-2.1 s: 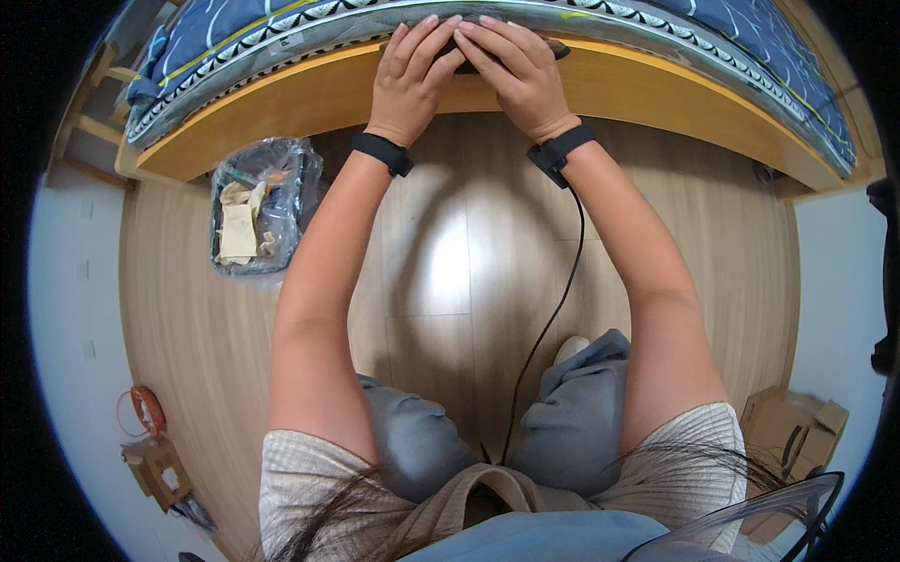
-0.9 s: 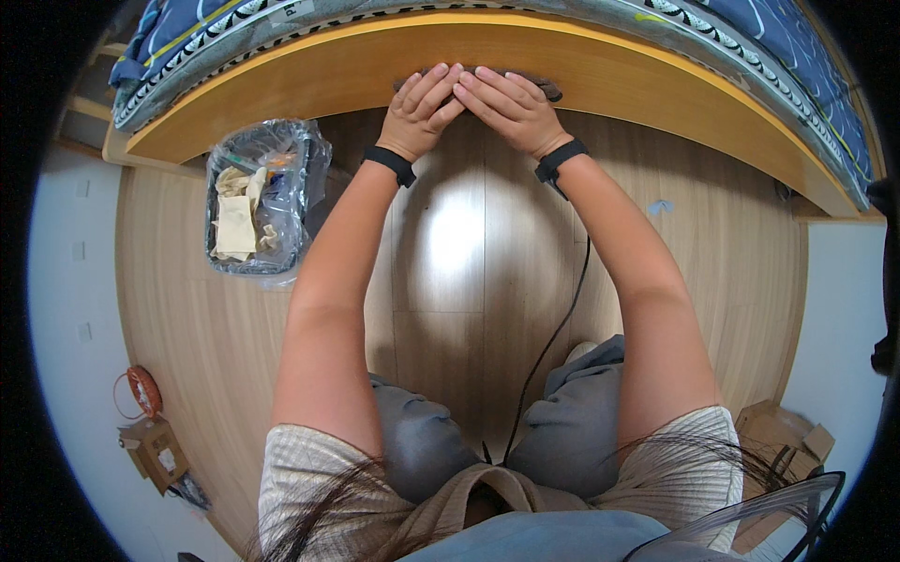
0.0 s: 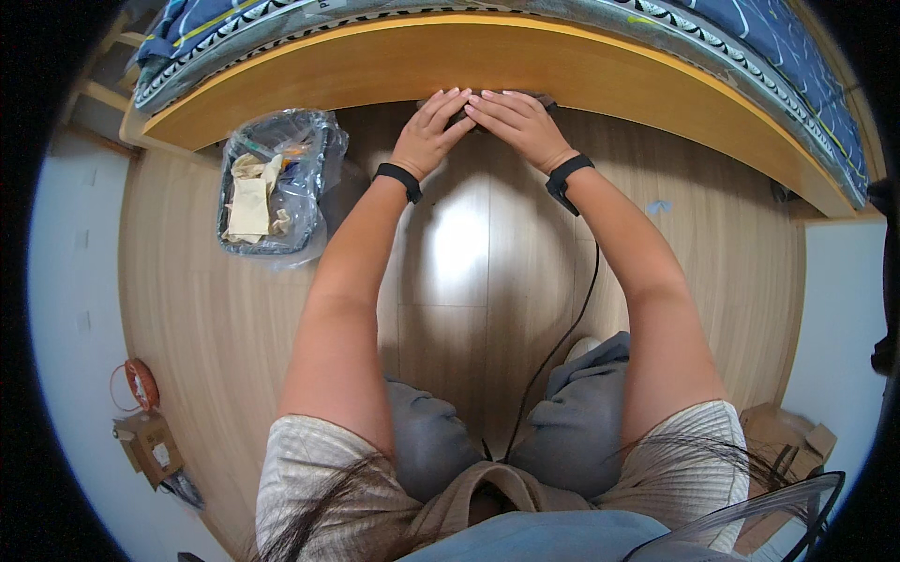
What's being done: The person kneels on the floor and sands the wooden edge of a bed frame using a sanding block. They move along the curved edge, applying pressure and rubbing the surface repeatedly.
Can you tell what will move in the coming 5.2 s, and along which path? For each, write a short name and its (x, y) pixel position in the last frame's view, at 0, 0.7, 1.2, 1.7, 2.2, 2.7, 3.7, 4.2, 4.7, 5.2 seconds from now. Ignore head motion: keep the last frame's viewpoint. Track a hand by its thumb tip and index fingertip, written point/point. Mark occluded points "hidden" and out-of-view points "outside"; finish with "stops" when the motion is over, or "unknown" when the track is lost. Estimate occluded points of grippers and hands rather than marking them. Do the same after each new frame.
brown folded cloth with dark trim: (482, 110) (493, 128) (519, 122) (482, 120) (439, 119) (412, 118) (478, 120) (492, 127) (478, 128) (407, 79)
left hand: (455, 128)/(477, 116) (483, 122)/(466, 109) (481, 101)/(480, 98) (441, 103)/(441, 93) (398, 109)/(395, 98) (372, 112)/(372, 102) (433, 109)/(428, 94) (451, 114)/(447, 98) (458, 116)/(450, 96) (355, 62)/(348, 40)
right hand: (495, 128)/(468, 110) (513, 138)/(509, 117) (553, 107)/(551, 104) (515, 102)/(514, 98) (471, 102)/(470, 97) (443, 103)/(441, 98) (515, 102)/(518, 100) (526, 116)/(504, 109) (499, 96)/(471, 105) (458, 67)/(441, 50)

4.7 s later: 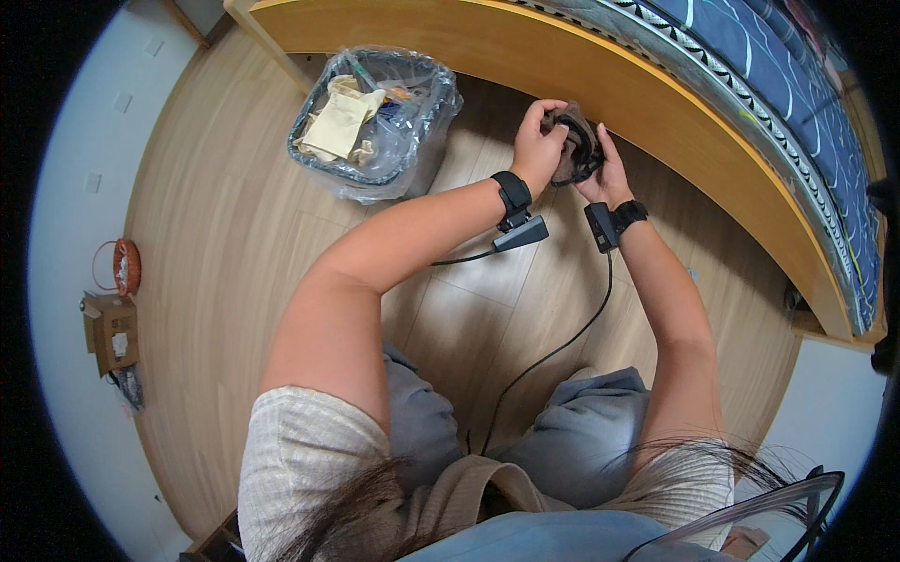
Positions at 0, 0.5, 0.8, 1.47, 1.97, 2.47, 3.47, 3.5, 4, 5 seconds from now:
brown folded cloth with dark trim: (574, 145) (551, 77) (582, 23) (585, 41) (557, 30) (521, 16) outside outside (489, 12) (518, 18)
left hand: (565, 128)/(565, 107) (513, 41)/(516, 19) (506, 15)/outside (561, 41)/(589, 18) (540, 35)/(557, 8) (504, 22)/(511, 6) (409, 7)/outside (412, 9)/outside (476, 18)/outside (501, 17)/outside
right hand: (599, 125)/(571, 123) (598, 88)/(585, 67) (623, 46)/(629, 22) (599, 53)/(608, 32) (571, 34)/(565, 4) (520, 13)/outside (431, 1)/outside (432, 3)/outside (511, 27)/outside (549, 35)/outside

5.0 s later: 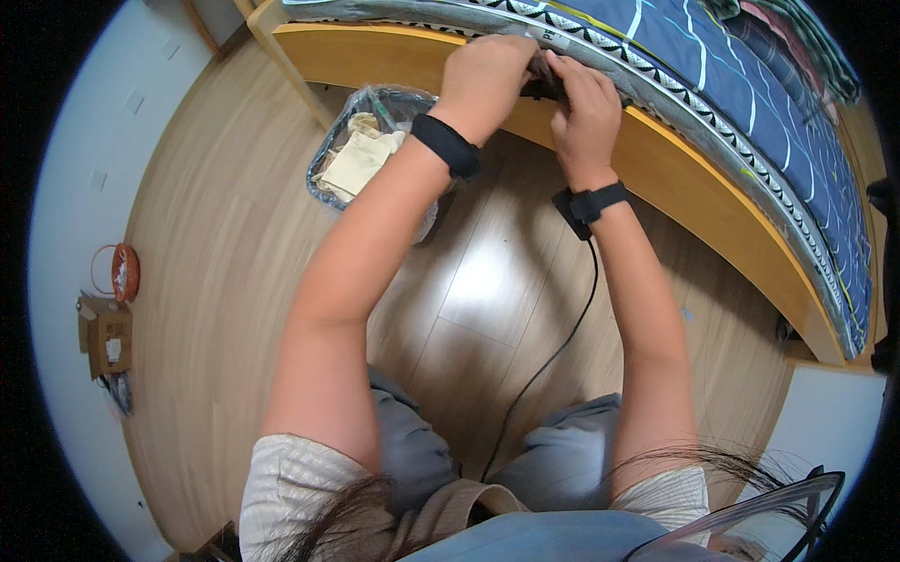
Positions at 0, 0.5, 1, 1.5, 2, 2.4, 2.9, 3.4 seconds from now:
brown folded cloth with dark trim: (541, 73) (471, 55) (427, 44) (423, 43) (434, 50) (430, 49) (428, 47) (564, 52)
left hand: (525, 72)/(534, 53) (455, 49)/(464, 26) (413, 41)/(420, 19) (407, 40)/(418, 16) (411, 55)/(426, 29) (410, 54)/(423, 30) (413, 50)/(423, 21) (327, 57)/(342, 38)
right hand: (568, 92)/(550, 55) (497, 65)/(481, 35) (455, 52)/(436, 23) (447, 53)/(430, 26) (456, 68)/(437, 36) (457, 67)/(436, 35) (461, 58)/(433, 26) (568, 80)/(565, 46)

